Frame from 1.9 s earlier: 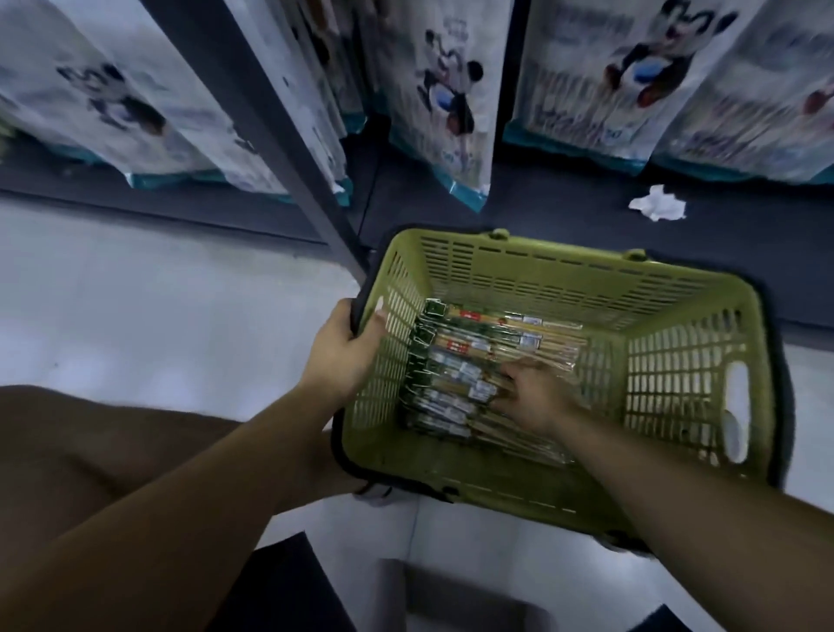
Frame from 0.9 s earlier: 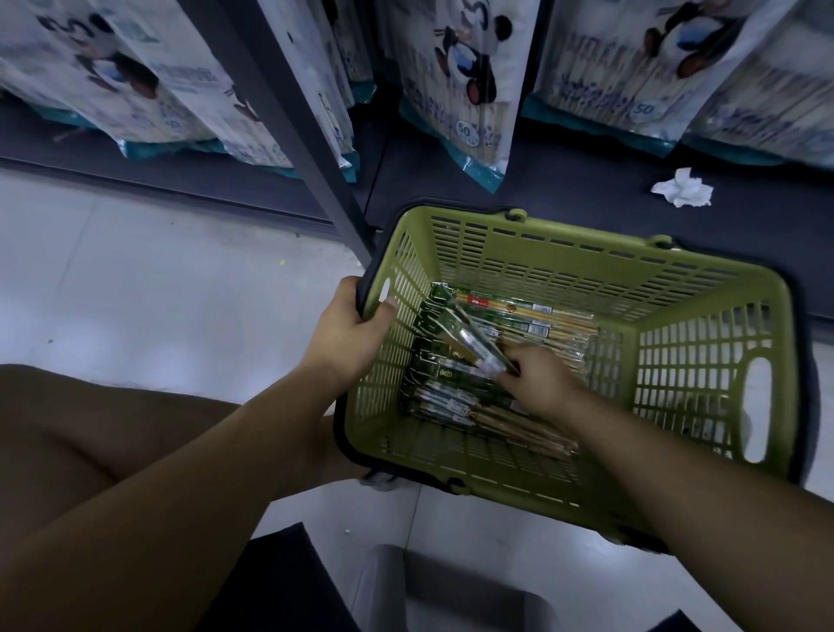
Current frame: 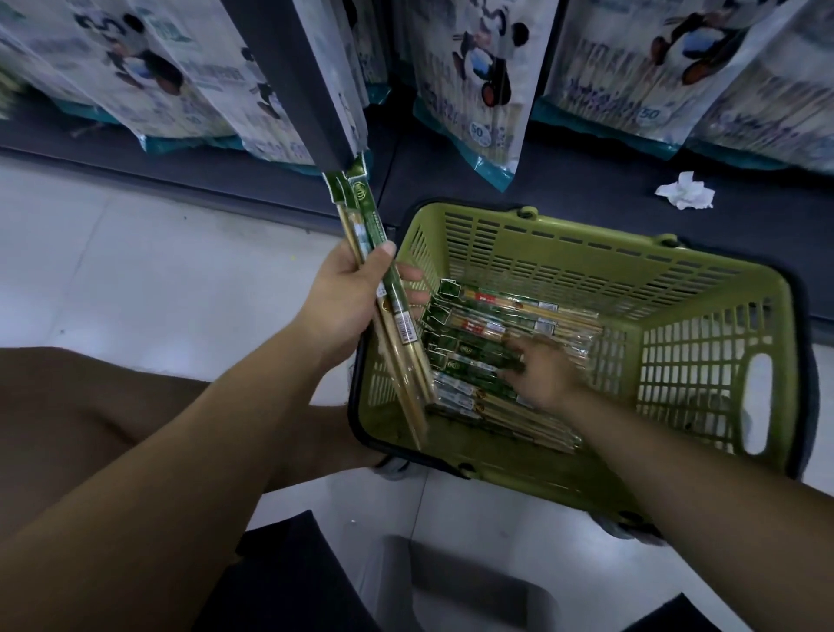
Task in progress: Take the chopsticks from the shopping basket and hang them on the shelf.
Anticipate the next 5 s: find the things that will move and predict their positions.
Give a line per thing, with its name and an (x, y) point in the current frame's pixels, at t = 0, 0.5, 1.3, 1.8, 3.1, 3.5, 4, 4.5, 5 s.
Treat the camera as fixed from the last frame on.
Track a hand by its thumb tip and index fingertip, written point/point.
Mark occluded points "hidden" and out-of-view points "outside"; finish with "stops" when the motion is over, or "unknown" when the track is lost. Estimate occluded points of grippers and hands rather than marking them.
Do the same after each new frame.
bunch of green chopstick packs: (388, 306) (395, 301) (420, 316) (406, 295) (399, 295) (420, 303) (383, 295) (393, 304) (394, 305)
orange-patterned chopstick pack: hidden hidden hidden hidden hidden hidden (396, 293) (408, 305) (409, 305)
left hand: (387, 246)/(388, 250) (410, 266)/(403, 262) (436, 277)/(434, 268) (415, 258)/(416, 268) (411, 262)/(409, 260) (451, 250)/(441, 250) (400, 240)/(392, 246) (415, 259)/(404, 263) (414, 257)/(405, 260)
right hand: (498, 372)/(507, 347) (502, 380)/(509, 359) (451, 305)/(448, 315) (446, 287)/(432, 293) (487, 342)/(490, 341) (424, 282)/(416, 263) (481, 324)/(476, 319) (496, 402)/(494, 374) (497, 386)/(498, 383)

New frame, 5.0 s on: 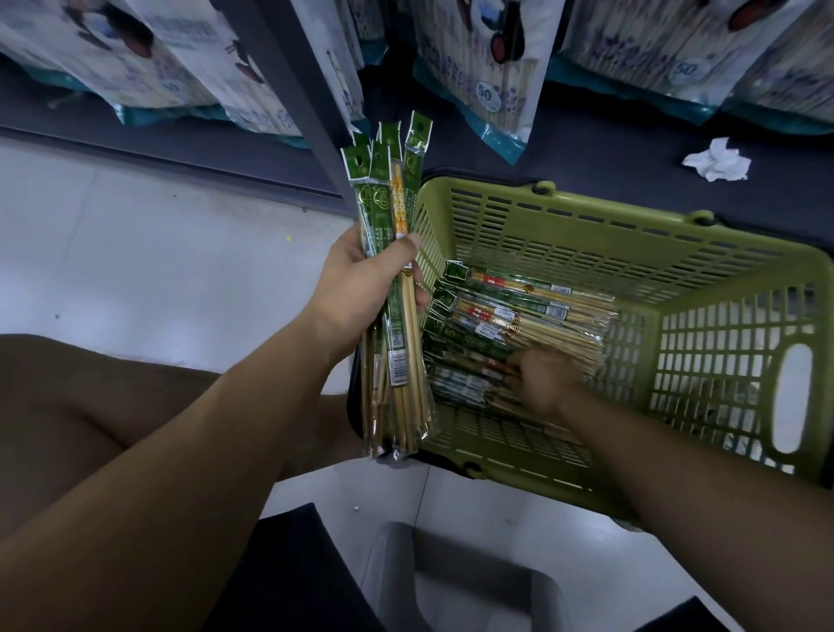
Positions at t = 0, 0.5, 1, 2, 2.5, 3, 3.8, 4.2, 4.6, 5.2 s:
bunch of green chopstick packs: (392, 293) (431, 287) (525, 241) hidden hidden hidden hidden hidden hidden hidden
blue-banded chopstick pack: hidden (514, 279) (558, 215) hidden hidden hidden hidden hidden hidden hidden
left hand: (414, 240)/(404, 243) (464, 231)/(457, 230) (590, 146)/(566, 134) unknown
right hand: (504, 374)/(506, 370) (505, 274)/(519, 292) (583, 186)/(559, 208) unknown

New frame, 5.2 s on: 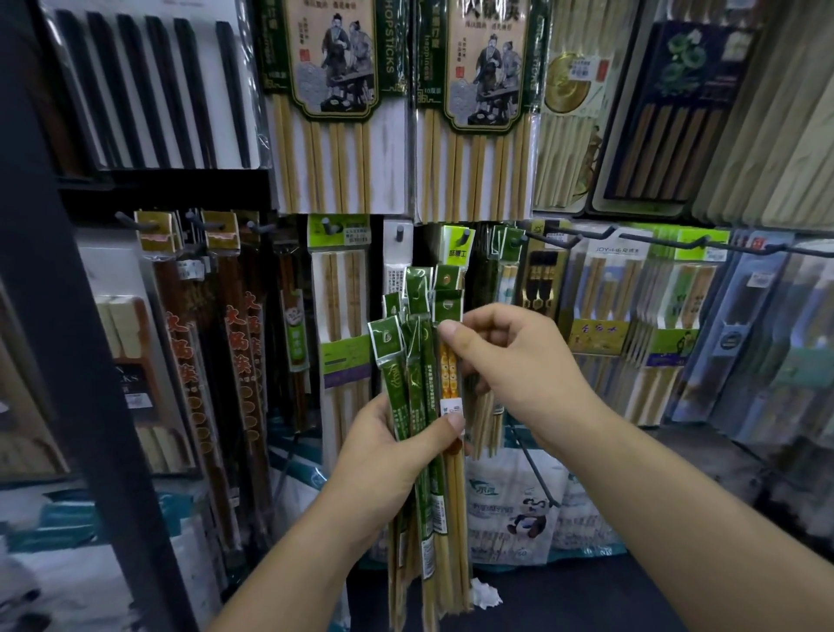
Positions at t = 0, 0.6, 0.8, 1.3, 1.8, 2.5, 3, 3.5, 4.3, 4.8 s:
bunch of green chopstick packs: (421, 443) (413, 440) (415, 442) (416, 440) (422, 448) (407, 445) (406, 444) (411, 447) (407, 446) (399, 439)
orange-patterned chopstick pack: (452, 443) (519, 369) (522, 367) (501, 349) (509, 350) hidden hidden hidden hidden hidden
green chopstick pack: hidden hidden hidden hidden (445, 422) (500, 373) (513, 373) (509, 281) stops
green chopstick pack: hidden hidden hidden hidden hidden hidden hidden hidden (449, 439) (522, 375)
left hand: (459, 417)/(451, 403) (452, 415)/(436, 396) (454, 414)/(437, 395) (454, 412)/(440, 388) (459, 424)/(458, 414) (432, 408)/(436, 412) (436, 408)/(435, 411) (457, 423)/(442, 418) (454, 416)/(445, 408) (441, 397)/(425, 410)
right hand: (443, 325)/(448, 330) (527, 246)/(507, 272) (525, 245)/(516, 280) (524, 256)/(520, 292) (454, 317)/(451, 327) (532, 248)/(528, 287) (524, 253)/(521, 290) (460, 307)/(463, 320) (455, 322)/(458, 335) (529, 248)/(528, 261)

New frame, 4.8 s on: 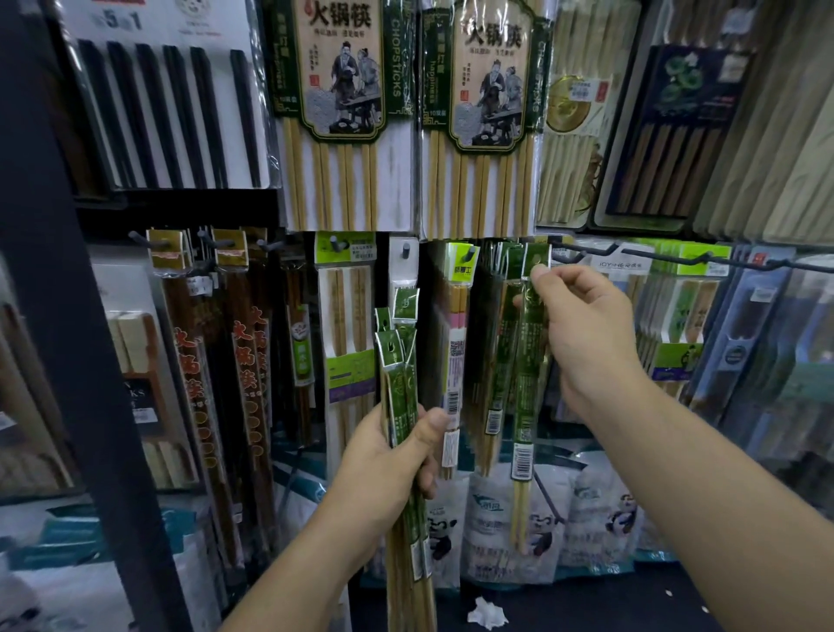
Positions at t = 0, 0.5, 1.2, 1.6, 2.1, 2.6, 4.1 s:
bunch of green chopstick packs: (405, 456) (405, 460) (426, 481) (409, 471) (412, 468) (413, 467) (405, 462)
green chopstick pack: (528, 391) (518, 381) (500, 364) (500, 364) (500, 364) hidden hidden
green chopstick pack: hidden hidden (450, 435) (520, 385) (525, 382) (504, 361) (496, 369)
left hand: (448, 413)/(431, 426) (430, 403)/(428, 411) (440, 415)/(452, 413) (415, 406)/(430, 405) (418, 407)/(431, 405) (426, 406)/(442, 401) (434, 399)/(423, 397)
right hand: (533, 264)/(532, 278) (525, 269)/(516, 283) (457, 328)/(455, 345) (525, 263)/(501, 287) (532, 261)/(520, 296) (528, 271)/(537, 302) (532, 263)/(523, 290)

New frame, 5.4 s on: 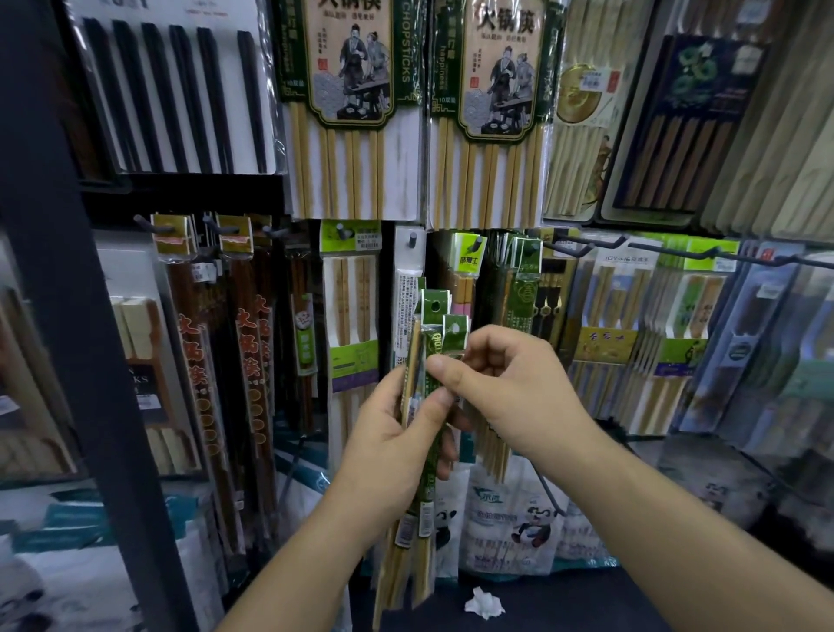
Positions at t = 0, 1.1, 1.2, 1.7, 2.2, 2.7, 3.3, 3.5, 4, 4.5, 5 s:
green chopstick pack: (434, 456) (514, 379) (519, 377) (528, 381) (521, 299) hidden hidden hidden hidden hidden hidden
green chopstick pack: hidden hidden hidden hidden (438, 429) (505, 382) (529, 383) (531, 383) (529, 370) (508, 353) (497, 356)
left hand: (450, 387)/(457, 375) (420, 384)/(426, 381) (418, 385)/(419, 397) (418, 393)/(426, 394) (445, 396)/(450, 372) (424, 389)/(371, 348) (429, 395)/(376, 350) (430, 397)/(381, 350) (434, 398)/(382, 351) (432, 397)/(416, 360) (443, 395)/(452, 379)
right hand: (430, 360)/(460, 374) (536, 254)/(522, 279) (537, 253)/(525, 283) (534, 259)/(538, 288) (460, 323)/(459, 328) (539, 261)/(522, 274) (536, 253)/(533, 284) (537, 254)/(535, 289) (538, 260)/(538, 291) (521, 253)/(516, 277) (487, 297)/(485, 321)

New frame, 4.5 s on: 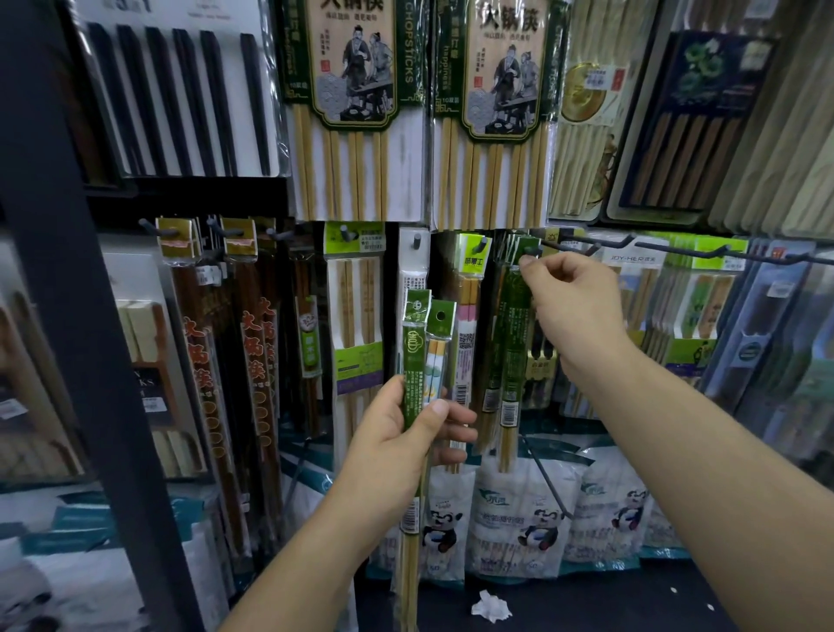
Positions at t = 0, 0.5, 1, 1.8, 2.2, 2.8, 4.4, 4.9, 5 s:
blue-banded chopstick pack: (425, 453) (434, 447) (518, 378) (507, 358) hidden hidden hidden hidden hidden
green chopstick pack: hidden hidden (412, 449) (427, 453) (498, 415) (526, 390) (506, 370) (502, 362) (503, 363)
left hand: (437, 399)/(421, 362) (448, 398)/(458, 381) (442, 404)/(455, 394) (442, 395)/(466, 386) (507, 361)/(532, 359) (531, 338)/(527, 315) (508, 266)/(500, 265) (513, 276)/(498, 274) (513, 287)/(496, 285)
right hand: (526, 253)/(521, 278) (492, 298)/(490, 322) (546, 259)/(531, 284) (547, 265)/(539, 286) (527, 279)/(519, 292) (549, 247)/(540, 276) (515, 286)/(501, 266) unknown

